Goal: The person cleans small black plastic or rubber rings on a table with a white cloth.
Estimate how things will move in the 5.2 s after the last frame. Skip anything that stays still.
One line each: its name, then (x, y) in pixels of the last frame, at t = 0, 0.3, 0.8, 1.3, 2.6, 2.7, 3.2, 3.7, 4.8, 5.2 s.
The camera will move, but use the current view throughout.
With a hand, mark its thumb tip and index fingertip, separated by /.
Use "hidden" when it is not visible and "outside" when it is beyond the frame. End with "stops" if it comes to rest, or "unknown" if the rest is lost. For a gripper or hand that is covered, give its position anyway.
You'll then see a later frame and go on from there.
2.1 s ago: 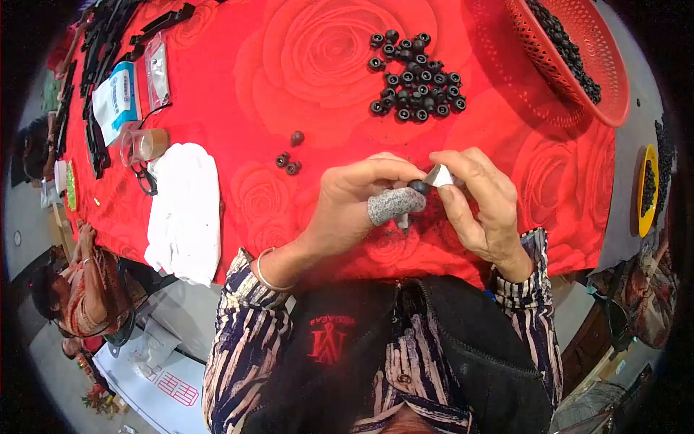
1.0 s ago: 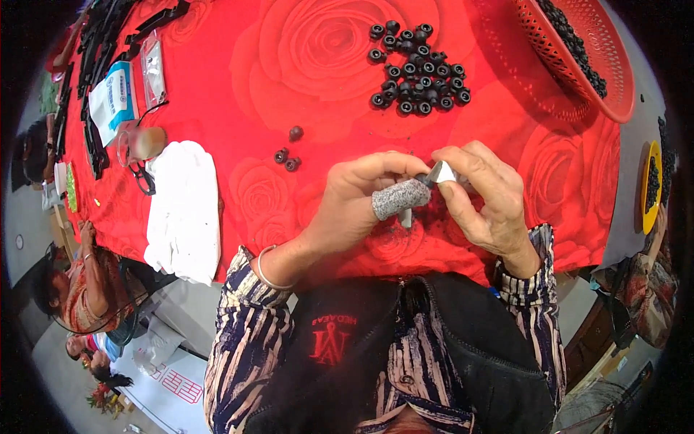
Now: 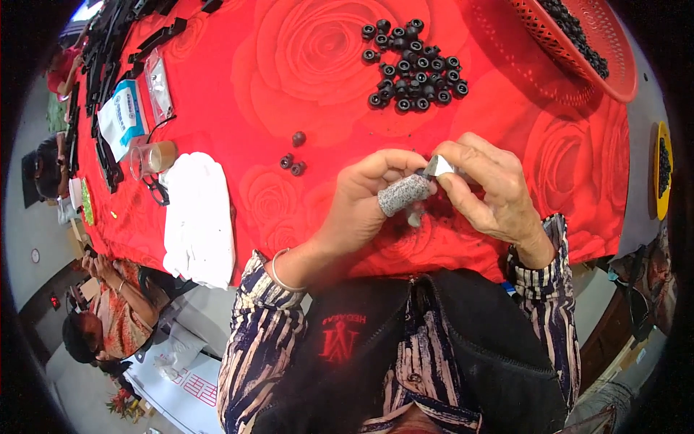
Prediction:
metal trimming blade: (439, 166) (437, 165) (438, 175) (439, 186) (472, 231) (475, 218) (463, 192) (463, 196) (467, 221) (478, 213)
small black plastic ring: (422, 174) (419, 172) (419, 173) (422, 178) (430, 194) (428, 190) (429, 196) (431, 206) (431, 200) (422, 187)
left hand: (418, 184)/(424, 166) (415, 184)/(424, 166) (418, 183)/(421, 162) (413, 179)/(427, 170) (417, 192)/(433, 187) (415, 192)/(432, 184) (412, 186)/(428, 195) (419, 197)/(430, 217) (418, 194)/(431, 201) (415, 193)/(429, 182)

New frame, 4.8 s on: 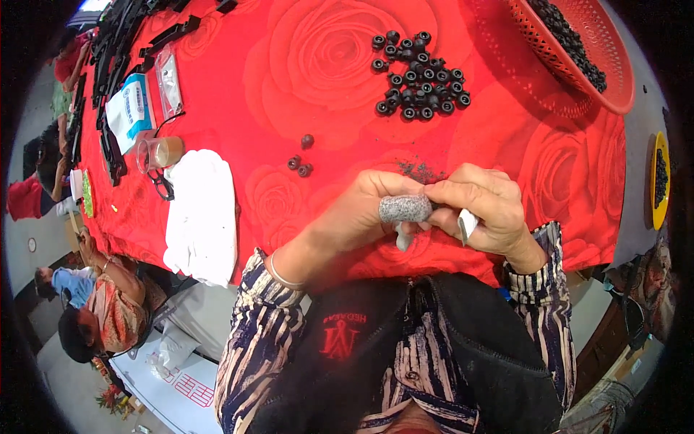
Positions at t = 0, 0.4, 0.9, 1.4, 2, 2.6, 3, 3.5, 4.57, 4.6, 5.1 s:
metal trimming blade: (466, 225) (477, 217) (444, 175) (441, 175) (439, 176) (438, 177) (437, 177) (445, 167) (435, 179) (434, 180) (446, 212)
small black plastic ring: (433, 204) (424, 191) (422, 187) (424, 184) (422, 183) (422, 183) (422, 183) (420, 181) (421, 178) (421, 178) (431, 191)
left hand: (421, 199)/(433, 206) (418, 197)/(431, 187) (423, 209)/(428, 179) (419, 200)/(427, 174) (422, 198)/(427, 173) (424, 193)/(428, 178) (423, 191)/(428, 176) (418, 189)/(420, 169) (416, 190)/(421, 171) (417, 189)/(420, 171) (414, 189)/(429, 183)
right hand: (430, 219)/(431, 189) (445, 204)/(444, 184) (448, 184)/(444, 161) (443, 185)/(442, 163) (444, 185)/(439, 166) (444, 186)/(438, 169) (444, 186)/(439, 169) (446, 180)/(442, 161) (438, 188)/(437, 172) (438, 189)/(436, 173) (435, 211)/(432, 180)

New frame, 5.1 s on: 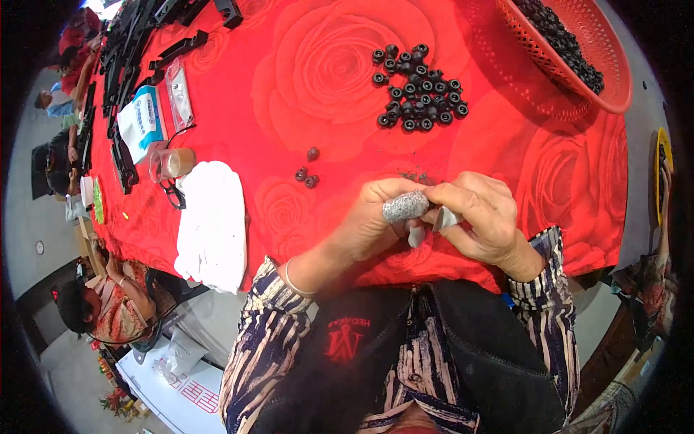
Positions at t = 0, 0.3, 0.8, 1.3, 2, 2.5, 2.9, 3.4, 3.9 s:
metal trimming blade: (445, 218) (444, 235) (465, 204) (447, 196) (442, 193) (442, 194) (449, 215) stops
small black plastic ring: (428, 199) (430, 199) hidden hidden hidden hidden (306, 169) stops
small black plastic ring: (383, 120) (383, 120) (383, 120) (383, 120) (373, 148) (370, 144) (423, 179) (429, 206) (430, 215)
small black plastic ring: (409, 125) (409, 125) (409, 125) (409, 125) (399, 140) stops
small black plastic ring: (393, 115) (393, 115) (393, 115) (393, 115) (378, 133) (385, 132) stops
left hand: (413, 197)/(429, 190) (414, 194)/(433, 194) (369, 151)/(357, 140) (326, 153)/(317, 131) (369, 130)/(369, 118) (380, 148)/(371, 128) (404, 175)/(410, 157) (412, 189)/(425, 178) (417, 208)/(429, 206)
right hand: (435, 217)/(429, 187) (428, 215)/(437, 196) (444, 187)/(449, 172) (437, 191)/(441, 177) (435, 182)/(438, 172) (436, 182)/(437, 171) (423, 204)/(436, 182) (422, 217)/(429, 190) (424, 230)/(426, 203)

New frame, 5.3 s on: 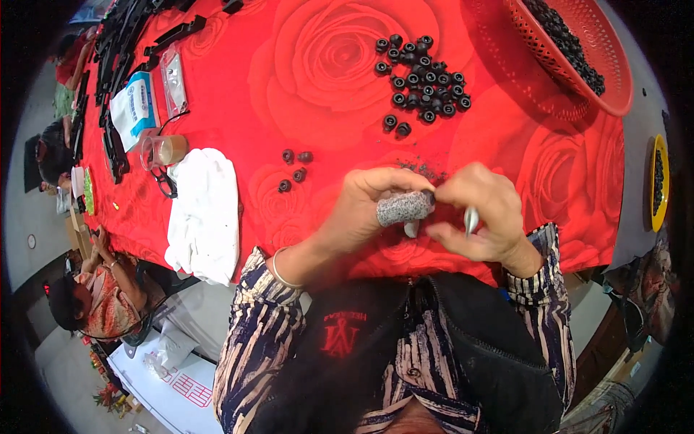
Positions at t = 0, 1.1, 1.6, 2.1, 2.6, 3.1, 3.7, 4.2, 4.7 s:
metal trimming blade: (471, 220) (441, 178) (439, 177) (438, 178) (444, 170) stops
small black plastic ring: (427, 197) (424, 186) (423, 184) (423, 183) stops
left hand: (419, 202)/(430, 191) (419, 198)/(426, 176) (415, 195)/(426, 176) (419, 193)/(428, 176) (417, 190)/(422, 170) (420, 188)/(422, 165) (419, 193)/(421, 166) stops
right hand: (436, 218)/(440, 193) (444, 186)/(441, 169) (443, 186)/(440, 169) (443, 188)/(438, 171) (445, 177)/(442, 163) (442, 181)/(440, 165) stops

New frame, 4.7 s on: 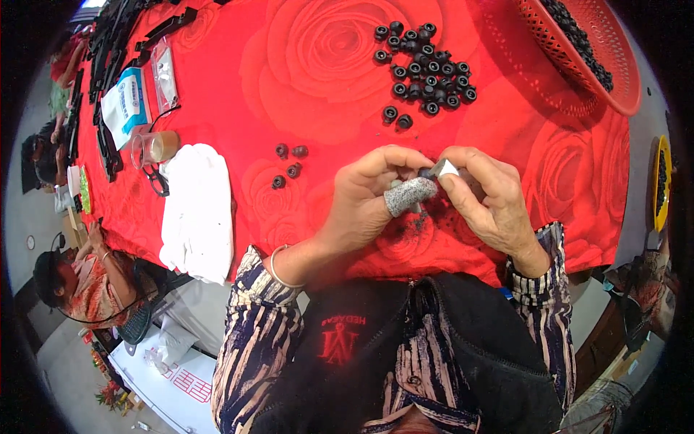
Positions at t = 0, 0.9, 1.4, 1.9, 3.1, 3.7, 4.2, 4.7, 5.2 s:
metal trimming blade: (445, 168) (441, 171) (437, 180) (444, 213) (443, 179) stops
small black plastic ring: (426, 174) (423, 177) (423, 179) (431, 198) (426, 188) (428, 184) (426, 183) (424, 179) (424, 178)
left hand: (423, 191)/(425, 160) (419, 187)/(426, 168) (418, 188)/(426, 175) (412, 189)/(431, 188) (418, 202)/(424, 178) (420, 197)/(428, 174) (421, 198)/(428, 171) (420, 193)/(426, 166) (421, 195)/(425, 164)
right hand: (445, 180)/(445, 162) (443, 182)/(441, 169) (441, 189)/(437, 176) (425, 212)/(431, 182) (445, 190)/(441, 169) (448, 187)/(444, 166) stops

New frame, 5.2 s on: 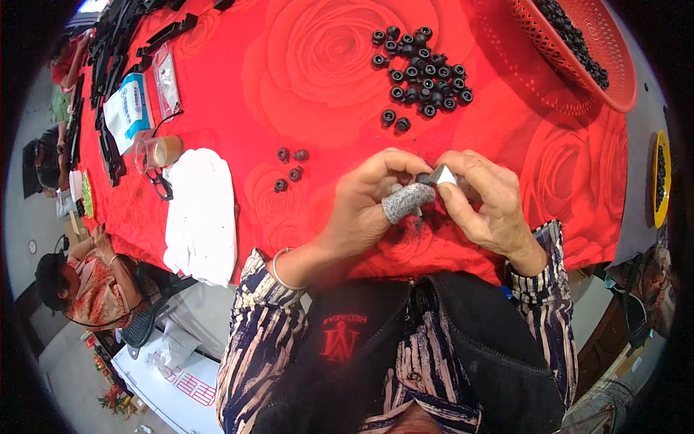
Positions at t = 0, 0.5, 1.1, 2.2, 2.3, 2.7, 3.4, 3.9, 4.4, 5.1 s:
metal trimming blade: (442, 176) (440, 173) (438, 175) (467, 235) (469, 230) (456, 220) (457, 233) (467, 252) (456, 190) (447, 188)
small black plastic ring: (423, 179) (421, 177) (420, 178) (436, 203) (438, 197) (436, 199) (440, 207) (435, 207) (426, 194) (426, 194)
left hand: (420, 196)/(424, 166) (420, 192)/(423, 165) (420, 192)/(422, 167) (421, 196)/(440, 203) (423, 192)/(437, 198) (427, 196)/(440, 210) (430, 206)/(435, 213) (425, 208)/(438, 208) (423, 208)/(434, 183) (423, 208)/(432, 183)
right hand: (444, 184)/(441, 168) (442, 182)/(441, 166) (442, 184)/(439, 169) (428, 212)/(441, 196) (430, 207)/(444, 192) (426, 211)/(435, 187) (425, 222)/(435, 194) (433, 218)/(438, 201) (451, 200)/(449, 173) (442, 198)/(444, 170)

